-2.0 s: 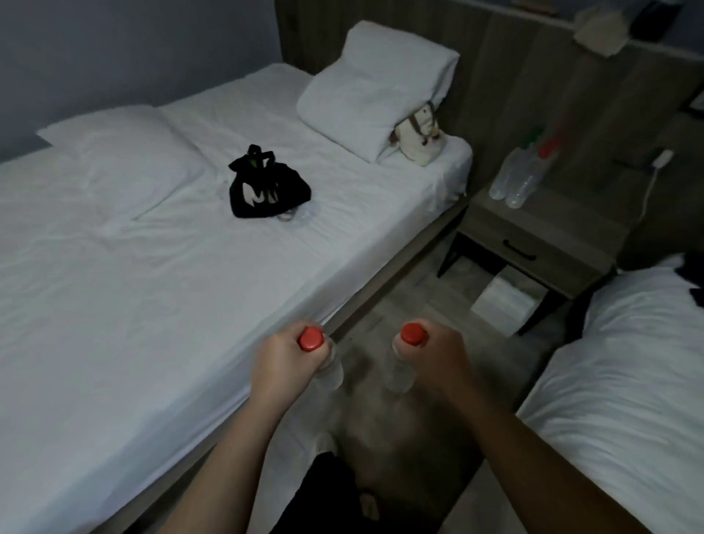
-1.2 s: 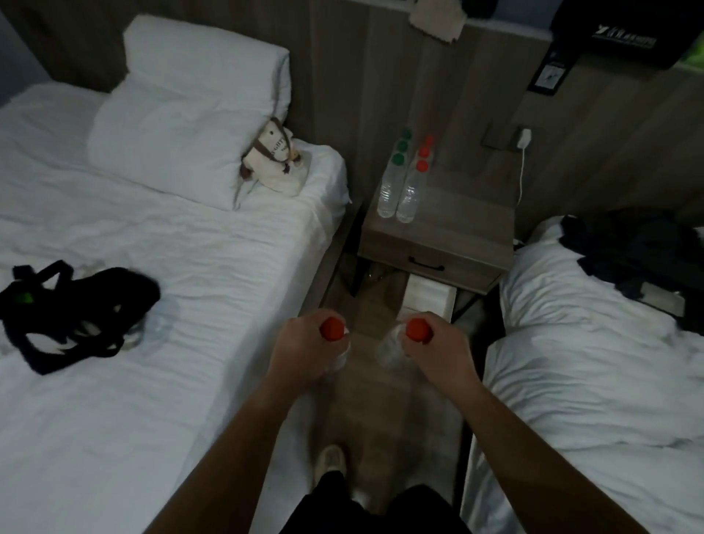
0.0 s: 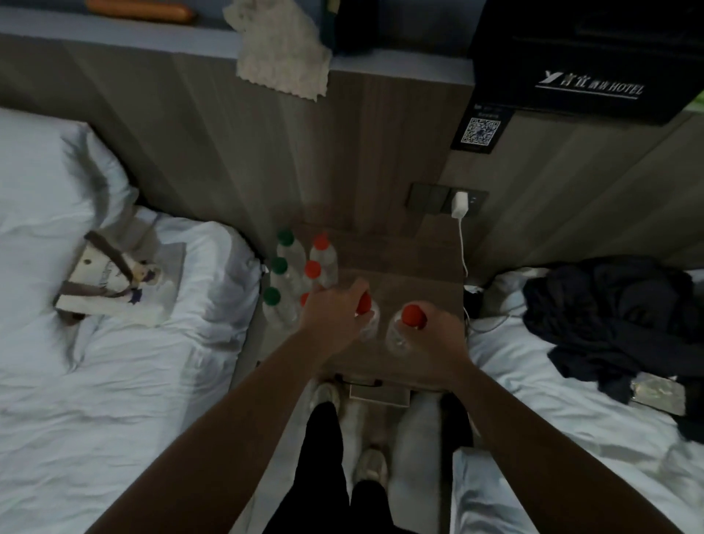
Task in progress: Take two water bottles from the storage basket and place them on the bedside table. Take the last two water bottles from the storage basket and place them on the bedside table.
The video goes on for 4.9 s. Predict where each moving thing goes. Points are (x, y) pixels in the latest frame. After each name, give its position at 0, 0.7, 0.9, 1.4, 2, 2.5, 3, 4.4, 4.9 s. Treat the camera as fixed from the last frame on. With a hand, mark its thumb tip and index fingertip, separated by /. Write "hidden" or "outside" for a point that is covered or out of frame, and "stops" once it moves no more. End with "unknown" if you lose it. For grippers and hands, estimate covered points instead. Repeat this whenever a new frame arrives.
clear bottle with red cap: (365, 316) (366, 269) (366, 270) (360, 272) stops
clear bottle with red cap: (403, 331) (389, 275) stops
left hand: (374, 309)/(363, 296) (369, 249)/(369, 236) (368, 252)/(367, 236) (346, 273)/(333, 245) (278, 492)/(245, 468) outside outside unknown
right hand: (398, 321)/(402, 317) (381, 249)/(387, 248) (378, 254)/(384, 251) (385, 291)/(397, 276) (326, 440)/(316, 397) outside outside unknown

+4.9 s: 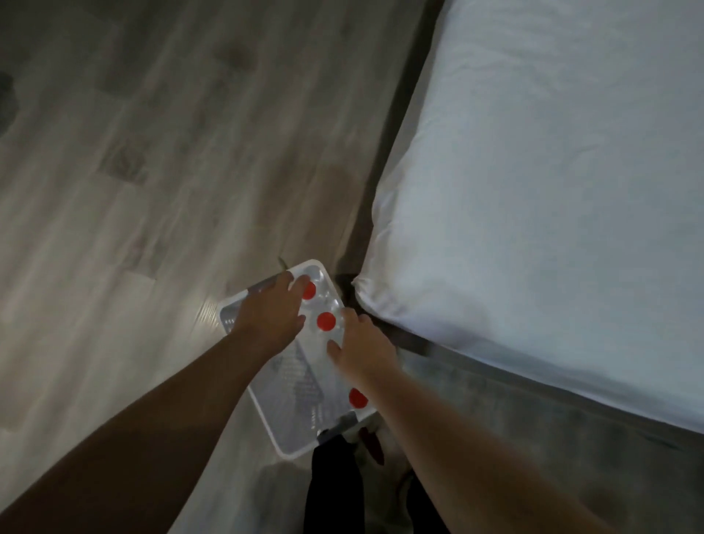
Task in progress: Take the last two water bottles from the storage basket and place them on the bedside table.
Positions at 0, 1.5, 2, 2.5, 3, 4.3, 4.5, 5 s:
clear bottle with red cap: (310, 296) (332, 393) outside outside outside outside outside outside
clear bottle with red cap: (324, 327) (398, 402) outside outside outside outside outside outside
left hand: (307, 311)/(306, 273) (368, 403)/(360, 361) outside unknown
right hand: (324, 337)/(339, 312) (409, 427)/(414, 379) outside unknown

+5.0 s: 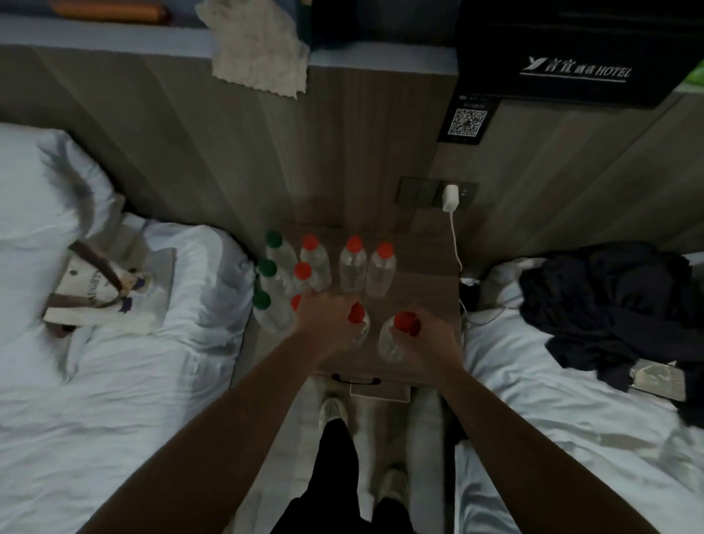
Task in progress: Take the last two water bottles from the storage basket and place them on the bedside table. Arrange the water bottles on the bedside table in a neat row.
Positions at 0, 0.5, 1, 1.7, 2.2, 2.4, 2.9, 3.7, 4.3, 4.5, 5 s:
clear bottle with red cap: (355, 327) (351, 292) (351, 290) (344, 294) stops
clear bottle with red cap: (395, 338) (377, 299) stops
left hand: (365, 318)/(355, 304) (352, 278)/(353, 258) (351, 280)/(349, 260) (337, 436)/(323, 422) outside outside outside unknown
right hand: (391, 327)/(397, 325) (366, 284)/(376, 283) (365, 280)/(377, 268) (397, 383)/(391, 371) outside/(298, 531) outside outside unknown

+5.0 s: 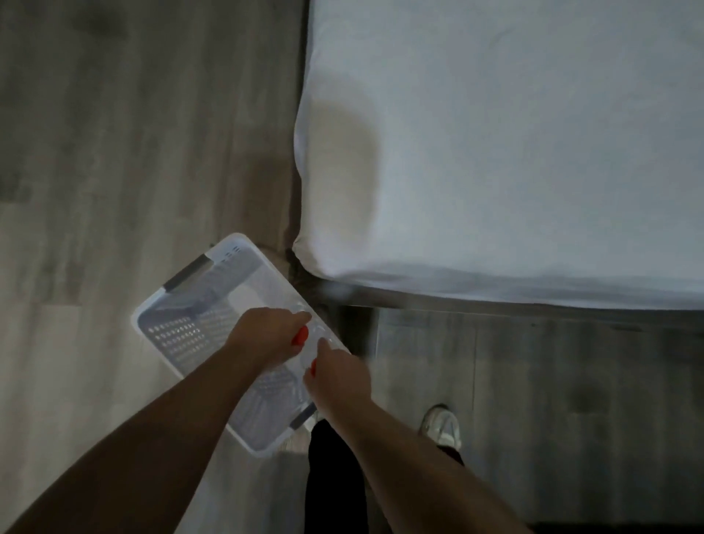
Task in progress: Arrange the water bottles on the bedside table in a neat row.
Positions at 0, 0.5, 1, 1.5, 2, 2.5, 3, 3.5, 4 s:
clear bottle with red cap: (297, 339) (346, 400) outside outside outside outside outside outside outside
clear bottle with red cap: (315, 370) (411, 421) outside outside outside outside outside outside outside
left hand: (306, 336)/(310, 302) (365, 392)/(359, 363) outside unknown
right hand: (308, 364)/(313, 366) (422, 423)/(418, 406) outside unknown

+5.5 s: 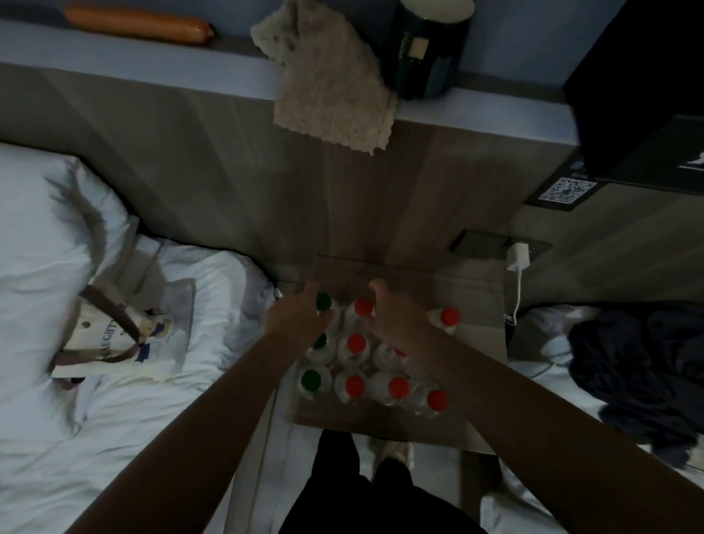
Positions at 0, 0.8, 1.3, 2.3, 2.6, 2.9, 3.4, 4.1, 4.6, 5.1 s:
clear bottle with red cap: (404, 319) (404, 319) (404, 319) (404, 319) (404, 319) (410, 318) (410, 318) (397, 259) (395, 248) (389, 259)
clear bottle with red cap: (442, 322) (442, 322) hidden hidden hidden (438, 323) (440, 319) (421, 263) (421, 250) (417, 259)
clear bottle with green cap: (324, 312) (332, 289) (336, 249) stops
clear bottle with red cap: (359, 315) (360, 295) (361, 257) stops
left hand: (332, 306)/(317, 282) (339, 281)/(324, 291) (344, 239)/(331, 249) (337, 246)/(321, 254) (386, 298)/(377, 295) (424, 322)/(411, 306) (422, 324)/(412, 319) (408, 252)/(394, 249) (404, 246)/(395, 231) (359, 264)/(321, 255)
right hand: (360, 313)/(373, 281) (358, 282)/(367, 288) (360, 240)/(368, 247) (361, 245)/(371, 242) (427, 301)/(430, 297) (439, 322)/(444, 319) (433, 322)/(443, 326) (418, 259)/(426, 267) (419, 246)/(428, 245) (379, 271)/(427, 278)

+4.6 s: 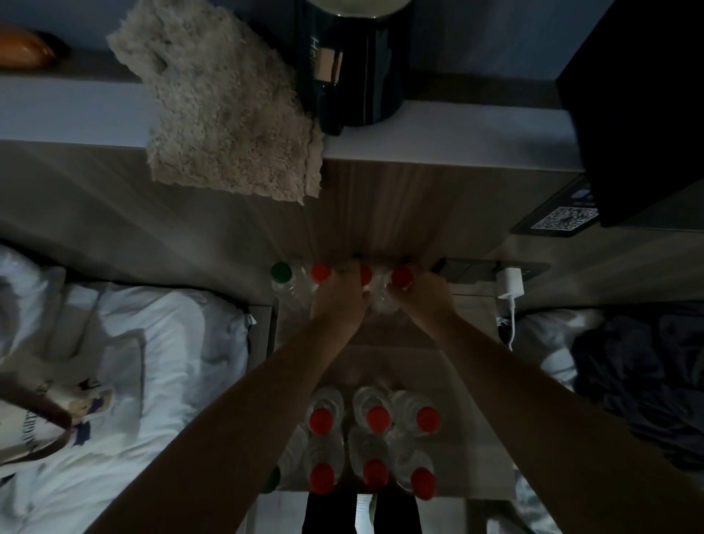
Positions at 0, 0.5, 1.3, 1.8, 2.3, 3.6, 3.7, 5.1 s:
clear bottle with green cap: (280, 413) (280, 413) (280, 413) (285, 417) (283, 415) (281, 320) (280, 320) (285, 322)
clear bottle with red cap: (324, 412) (324, 412) (324, 412) (318, 414) (323, 414) (310, 325) (310, 325) (319, 324)
left hand: (372, 285)/(360, 266) (323, 304)/(280, 294) (276, 328)/(263, 316) (287, 419)/(279, 395) (282, 423)/(276, 420) (285, 319)/(279, 316) (287, 319)/(280, 309) (291, 355)/(291, 356)
right hand: (391, 283)/(402, 277) (350, 307)/(407, 306) (336, 341)/(350, 332) (315, 438)/(326, 416) (318, 424)/(325, 404) (304, 320)/(311, 316) (302, 318)/(311, 306) (327, 365)/(324, 359)

